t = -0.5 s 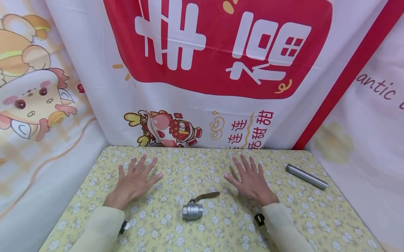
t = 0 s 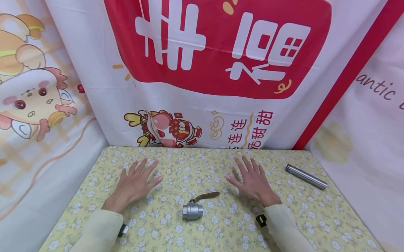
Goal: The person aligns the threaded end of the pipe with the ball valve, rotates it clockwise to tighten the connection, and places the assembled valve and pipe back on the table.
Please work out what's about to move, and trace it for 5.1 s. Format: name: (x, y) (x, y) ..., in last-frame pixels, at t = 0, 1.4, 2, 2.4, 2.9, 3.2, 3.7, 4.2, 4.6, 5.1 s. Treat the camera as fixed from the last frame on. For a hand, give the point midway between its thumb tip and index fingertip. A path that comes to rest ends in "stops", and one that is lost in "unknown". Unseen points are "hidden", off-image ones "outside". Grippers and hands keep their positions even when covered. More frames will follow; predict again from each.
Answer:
left hand: (157, 168) (162, 176) (163, 180) (165, 183) (170, 187) (172, 189) (176, 192) (179, 195) (182, 198) (182, 201)
right hand: (229, 167) (235, 168) (237, 167) (242, 166) (248, 166) (253, 168) (259, 168) (264, 169) (269, 169) (275, 169)

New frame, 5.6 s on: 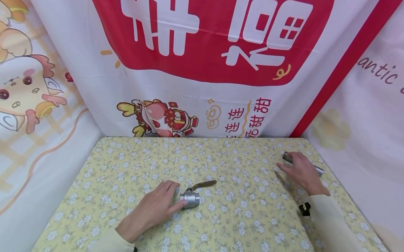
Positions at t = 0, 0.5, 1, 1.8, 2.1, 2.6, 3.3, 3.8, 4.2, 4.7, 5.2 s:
steel ball valve with brown lever: (191, 200) (191, 200) (191, 200) (191, 199) (191, 200) (191, 199) (191, 199) (191, 199) (190, 198) (189, 192) (187, 187)
threaded steel pipe: (315, 168) (315, 168) (315, 168) (315, 168) (297, 160) (298, 162) (299, 162) (299, 160) (295, 156) (281, 154) (279, 155)
left hand: (180, 193) (184, 197) (185, 201) (186, 201) (187, 200) (187, 200) (188, 200) (188, 201) (187, 199) (186, 192) (184, 186)
right hand: (278, 159) (284, 160) (291, 158) (296, 158) (296, 160) (295, 161) (295, 166) (296, 164) (295, 162) (290, 161) (287, 160)

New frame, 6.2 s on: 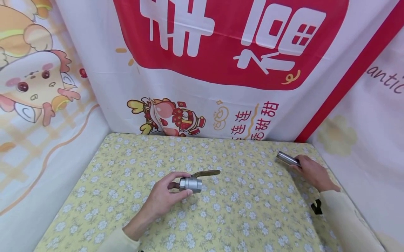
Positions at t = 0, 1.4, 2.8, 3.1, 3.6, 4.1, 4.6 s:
steel ball valve with brown lever: (191, 184) (188, 183) (184, 183) (183, 182) (183, 183) (183, 181) (185, 178)
threaded steel pipe: (292, 161) (281, 164) (269, 164) (266, 163) (264, 164) (260, 168) (260, 169)
right hand: (289, 166) (278, 169) (265, 166) (264, 165) (261, 166) (259, 169) (258, 171)

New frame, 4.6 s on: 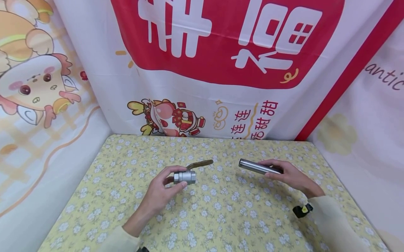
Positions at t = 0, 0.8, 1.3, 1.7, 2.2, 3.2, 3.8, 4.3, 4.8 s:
steel ball valve with brown lever: (185, 177) (189, 173) (192, 172) (195, 172) (199, 173) (202, 174) (205, 175) stops
threaded steel pipe: (260, 168) (257, 171) (255, 172) (253, 175) (251, 176) (247, 177) (245, 176) (242, 177) (241, 178)
left hand: (184, 176) (188, 173) (190, 171) (193, 171) (196, 171) (200, 173) (202, 174) stops
right hand: (258, 169) (256, 171) (255, 172) (253, 174) (251, 174) (246, 174) (246, 174) (243, 176) (242, 177)

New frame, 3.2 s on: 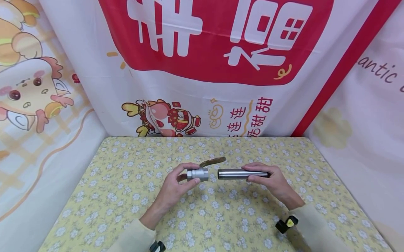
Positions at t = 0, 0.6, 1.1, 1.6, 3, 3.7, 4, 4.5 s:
threaded steel pipe: (243, 174) (241, 174) (239, 175) (237, 176) stops
right hand: (242, 172) (242, 172) (239, 173) (238, 174) stops

